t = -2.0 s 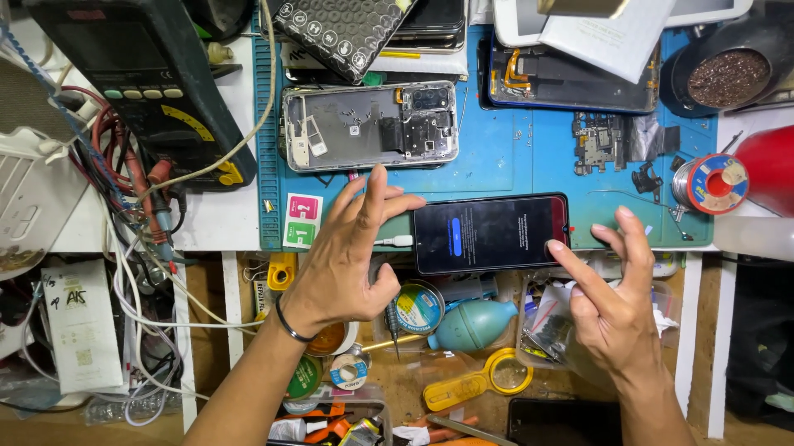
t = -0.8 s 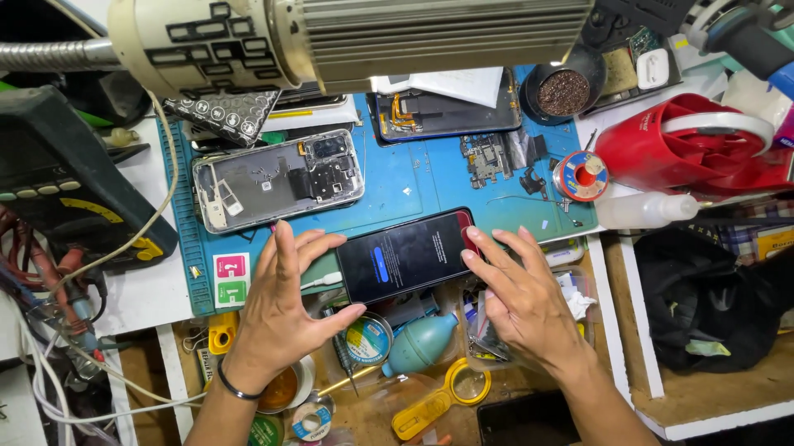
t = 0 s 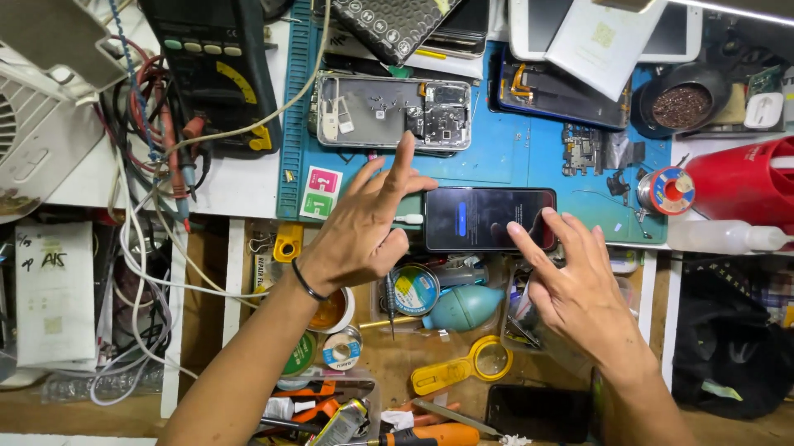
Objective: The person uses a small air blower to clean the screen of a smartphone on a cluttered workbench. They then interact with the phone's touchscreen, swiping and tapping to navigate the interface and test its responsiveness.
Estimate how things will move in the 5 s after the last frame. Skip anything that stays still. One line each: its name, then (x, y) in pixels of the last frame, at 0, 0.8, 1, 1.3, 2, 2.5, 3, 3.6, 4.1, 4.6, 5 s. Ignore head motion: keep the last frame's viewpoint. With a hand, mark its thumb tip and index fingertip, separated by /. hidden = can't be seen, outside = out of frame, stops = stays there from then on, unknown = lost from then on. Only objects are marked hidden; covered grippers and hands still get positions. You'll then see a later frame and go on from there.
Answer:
left hand: (398, 236)/(405, 141) (396, 242)/(408, 148) (396, 242)/(409, 149) (397, 242)/(410, 150) (391, 244)/(408, 152) (398, 247)/(410, 152) (443, 267)/(440, 171) (445, 253)/(441, 193) (449, 254)/(445, 187) (450, 252)/(453, 199) (449, 248)/(448, 210)
right hand: (541, 280)/(512, 230) (517, 280)/(467, 231) (522, 278)/(468, 232) (524, 277)/(467, 233) (538, 272)/(470, 236) (534, 276)/(470, 235) (582, 260)/(593, 225) (560, 271)/(584, 226) (558, 273)/(572, 226) (564, 273)/(573, 226) (565, 272)/(572, 227)

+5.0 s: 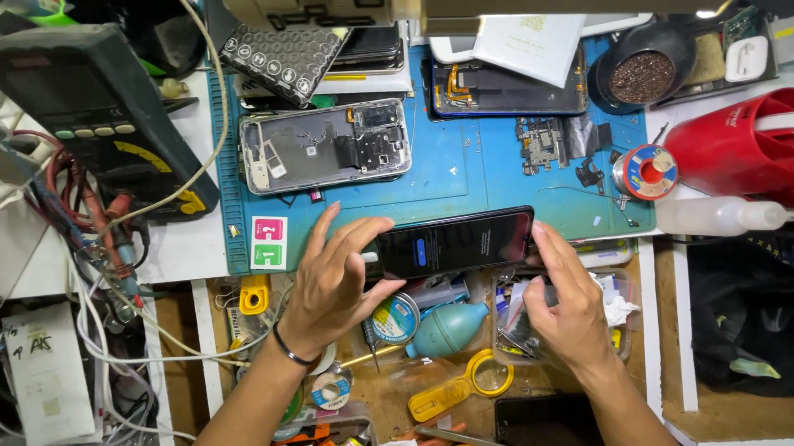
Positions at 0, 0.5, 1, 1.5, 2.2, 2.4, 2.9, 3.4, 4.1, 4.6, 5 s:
black smartphone with lit screen: (454, 243) (451, 242) (433, 237) (418, 257) (419, 264) (420, 264) (436, 254) (432, 254) (440, 266) (433, 267) (434, 272)
left hand: (407, 274)/(354, 263) (415, 295)/(351, 251) (430, 330)/(368, 232) (459, 381)/(353, 304) (458, 402)/(363, 306) (458, 393)/(365, 304) (466, 375)/(381, 299) (466, 379)/(377, 296) (394, 415)/(391, 306) (387, 404)/(384, 307) (386, 410)/(381, 315)
right hand: (542, 277)/(538, 230) (535, 287)/(567, 211) (504, 265)/(475, 211) (473, 365)/(466, 277) (491, 364)/(472, 282) (492, 358)/(475, 275) (508, 357)/(495, 268) (510, 359)/(495, 271) (519, 377)/(498, 274) (487, 370)/(497, 280) (482, 384)/(497, 291)

